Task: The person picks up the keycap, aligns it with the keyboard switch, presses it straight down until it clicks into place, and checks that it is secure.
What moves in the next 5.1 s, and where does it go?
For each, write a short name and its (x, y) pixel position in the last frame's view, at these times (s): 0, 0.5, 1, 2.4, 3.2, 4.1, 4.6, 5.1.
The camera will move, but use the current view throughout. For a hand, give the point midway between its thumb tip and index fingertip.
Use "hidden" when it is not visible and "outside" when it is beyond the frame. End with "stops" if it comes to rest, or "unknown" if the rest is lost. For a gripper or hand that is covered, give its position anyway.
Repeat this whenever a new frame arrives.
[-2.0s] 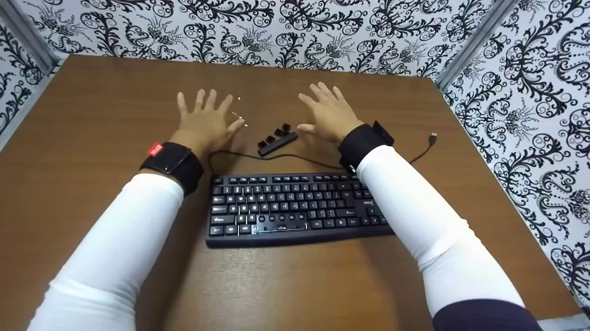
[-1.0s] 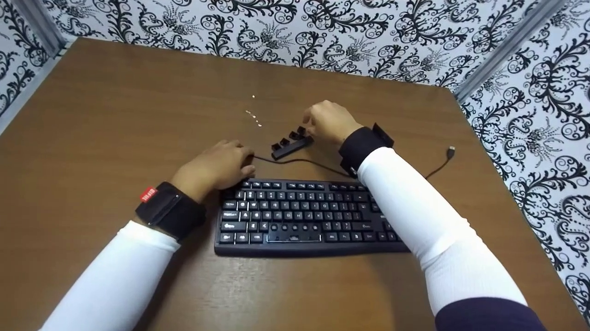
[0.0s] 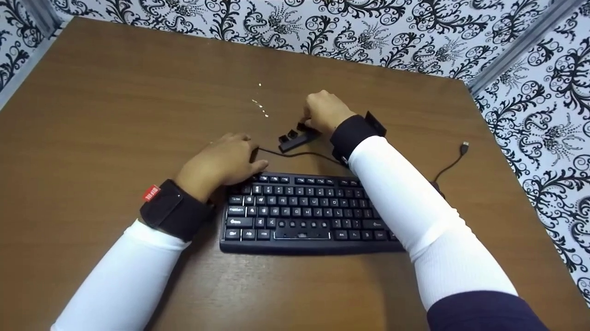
small black keycap: (312, 123) (314, 123) (317, 123) (329, 189) stops
right hand: (310, 125) (316, 122) (315, 126) (325, 197) (325, 197) (324, 190) stops

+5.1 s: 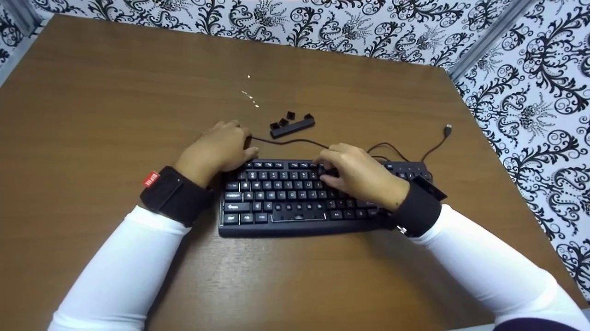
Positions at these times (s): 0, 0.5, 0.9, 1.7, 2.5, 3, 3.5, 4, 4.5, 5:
small black keycap: (324, 171) (317, 175) (302, 197) (286, 205) stops
right hand: (319, 174) (314, 180) (298, 200) (285, 207) (288, 206) (289, 209) stops

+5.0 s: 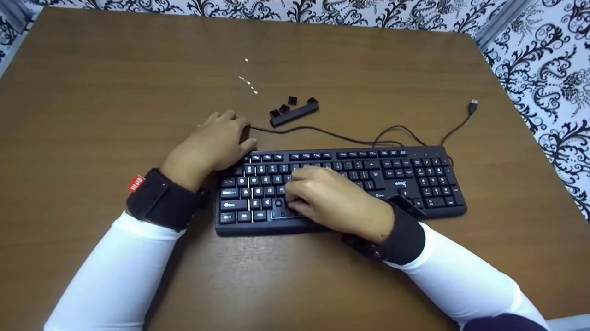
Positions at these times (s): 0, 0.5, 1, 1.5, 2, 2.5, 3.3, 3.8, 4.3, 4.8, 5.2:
small black keycap: (292, 101) (292, 101) (292, 101) (292, 101) (292, 101) (292, 101) (291, 102) (288, 101) (288, 99) (288, 104) (290, 128)
right hand: (292, 207) (292, 210) (288, 206) (289, 208) (292, 207) (308, 143) (296, 99) (294, 103) (291, 100) (286, 111) (290, 137)

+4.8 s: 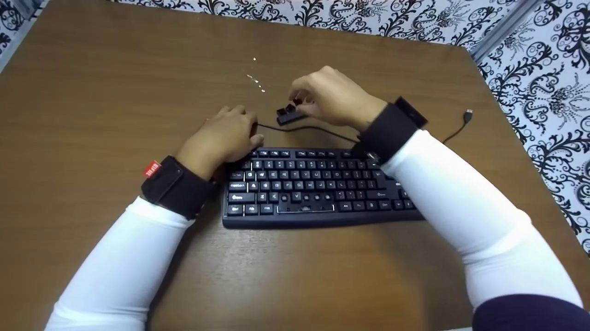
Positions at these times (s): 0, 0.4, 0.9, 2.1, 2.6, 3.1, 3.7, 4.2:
small black keycap: (298, 102) (300, 125) (311, 153) (321, 171) (321, 171) (328, 169) (323, 194) (319, 196)
right hand: (295, 109) (299, 134) (310, 161) (320, 179) (318, 179) (323, 174) (322, 199) (317, 202)

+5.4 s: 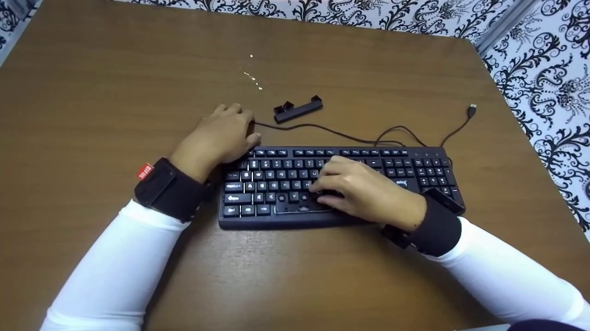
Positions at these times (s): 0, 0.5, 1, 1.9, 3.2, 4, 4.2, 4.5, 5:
long black spacebar keycap: (299, 111) (299, 111) (299, 111) (299, 111) (299, 111) (299, 114) (300, 115) (298, 118) (296, 142)
right hand: (316, 198) (317, 198) (315, 200) (317, 201) (305, 124) (308, 117) (310, 117) (310, 122) (308, 150)

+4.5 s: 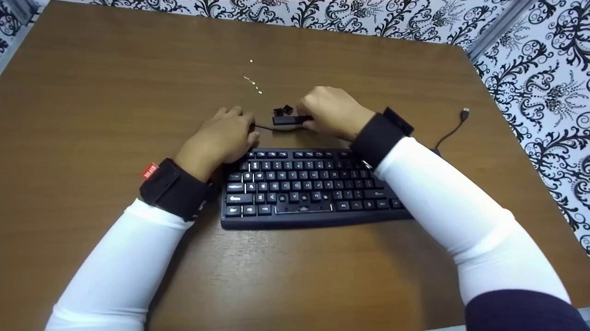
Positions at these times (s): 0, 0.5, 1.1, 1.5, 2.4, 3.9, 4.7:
long black spacebar keycap: (297, 120) (296, 144) (299, 198) (299, 209) stops
right hand: (309, 125) (307, 151) (307, 202) (305, 212) (307, 213) (305, 212) (297, 188)

